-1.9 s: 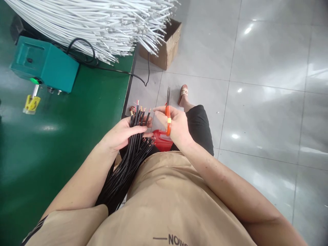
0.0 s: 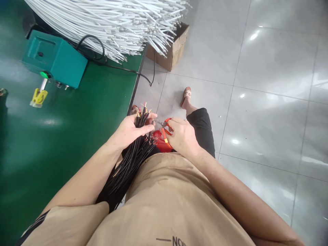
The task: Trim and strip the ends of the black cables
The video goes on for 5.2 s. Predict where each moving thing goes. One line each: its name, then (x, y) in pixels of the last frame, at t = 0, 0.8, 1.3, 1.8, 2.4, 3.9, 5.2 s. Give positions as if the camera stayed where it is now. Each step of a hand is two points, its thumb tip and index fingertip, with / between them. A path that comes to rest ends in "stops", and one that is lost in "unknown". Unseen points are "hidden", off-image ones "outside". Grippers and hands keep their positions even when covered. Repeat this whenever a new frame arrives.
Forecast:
bundle of black cables: (132, 156) (133, 156) (133, 155) (131, 157) (131, 161) (129, 167) (129, 168)
orange-handled scissors: (165, 128) (165, 130) (166, 126) (158, 131) (164, 131) (163, 133) (155, 136)
left hand: (155, 127)/(156, 117) (156, 128)/(156, 120) (153, 125)/(153, 117) (149, 118)/(149, 119) (147, 132)/(147, 122) (146, 141)/(142, 123) (146, 138)/(140, 129)
right hand: (164, 128)/(166, 132) (169, 130)/(171, 133) (159, 126)/(170, 134) (147, 133)/(151, 134) (151, 134)/(152, 137) (148, 132)/(153, 141) (157, 135)/(159, 136)

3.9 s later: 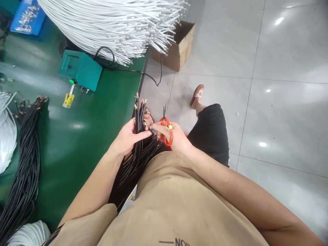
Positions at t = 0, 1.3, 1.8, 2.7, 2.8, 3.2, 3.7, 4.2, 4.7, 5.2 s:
orange-handled scissors: (166, 126) (161, 131) (162, 131) (161, 131) (162, 131) (162, 133) (163, 135) (166, 121) (165, 122) (164, 125)
left hand: (151, 133)/(148, 118) (151, 130)/(146, 123) stops
right hand: (152, 125)/(157, 133) (163, 130)/(165, 131) (164, 131)/(167, 132) (158, 132)/(165, 131) (158, 132)/(166, 132) (156, 134)/(166, 134) (154, 133)/(168, 140) (154, 122)/(155, 125) (153, 123)/(154, 126) (154, 126)/(155, 130)

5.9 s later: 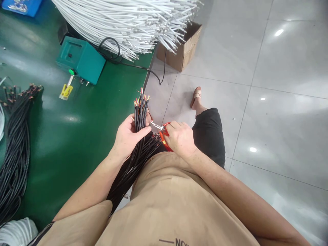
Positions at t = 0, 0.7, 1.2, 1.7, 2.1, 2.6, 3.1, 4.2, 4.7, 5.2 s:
orange-handled scissors: (163, 131) (164, 130) (168, 124) (171, 110) (172, 111) (175, 105) (176, 106) (175, 107) (172, 111) (169, 115)
left hand: (152, 128)/(145, 122) (151, 129)/(146, 123) (149, 123)/(147, 120) (153, 124)/(149, 118) (154, 125)/(149, 119) (153, 124)/(149, 119) (153, 124)/(150, 119) (154, 126)/(149, 119) (150, 122)/(148, 118) (150, 121)/(147, 117)
right hand: (164, 129)/(168, 132) (165, 128)/(170, 131) (165, 122)/(169, 128) (159, 113)/(157, 113) (157, 112)/(159, 114) (162, 103)/(160, 105) (162, 104)/(160, 106) (162, 104)/(161, 107) (160, 108)/(159, 105) (156, 114)/(152, 114)

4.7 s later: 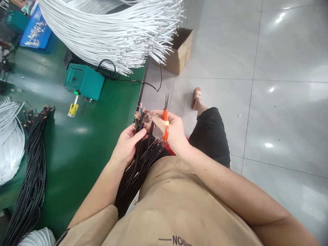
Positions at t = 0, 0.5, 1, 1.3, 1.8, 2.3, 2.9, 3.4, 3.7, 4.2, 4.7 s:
orange-handled scissors: (166, 118) (163, 122) (159, 131) stops
right hand: (154, 117)/(153, 113) (152, 123)/(148, 123) (154, 131)/(157, 135) (159, 131)/(160, 132) (160, 130)/(163, 130) (159, 131)/(164, 132) (156, 134)/(162, 134) (161, 131)/(165, 132) (161, 132)/(165, 134) (158, 133)/(165, 133) (161, 131)/(165, 132)

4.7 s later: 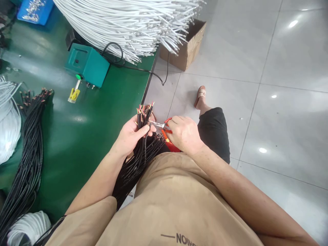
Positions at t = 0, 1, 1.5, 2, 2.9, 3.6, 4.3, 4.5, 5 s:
orange-handled scissors: (165, 128) (163, 125) (169, 113) (167, 109) (168, 117) (167, 114) (165, 119) (164, 120) (158, 124)
left hand: (151, 125)/(149, 122) (148, 123)/(146, 118) (149, 121)/(150, 119) (151, 123)/(150, 118) (143, 118)/(142, 117) (146, 120)/(143, 118) (149, 124)/(145, 120) (148, 124)/(142, 120) (148, 123)/(146, 118)
right hand: (165, 126)/(169, 128) (156, 125)/(170, 131) (159, 111)/(159, 115) (152, 110)/(154, 114) (151, 118)/(156, 119) (154, 113)/(153, 114) (154, 118)/(154, 121) (154, 120)/(153, 122) (160, 123)/(161, 123)

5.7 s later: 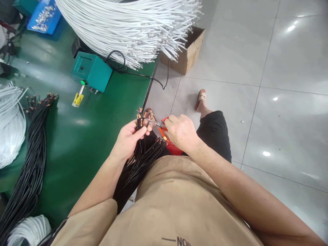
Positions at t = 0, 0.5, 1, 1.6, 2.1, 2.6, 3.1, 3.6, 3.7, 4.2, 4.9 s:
right hand: (165, 126)/(167, 128) (158, 122)/(168, 128) (158, 124)/(164, 128) (163, 120)/(165, 123) (161, 126)/(168, 126) (161, 127)/(168, 127) (155, 126)/(167, 128) (159, 126)/(168, 125) stops

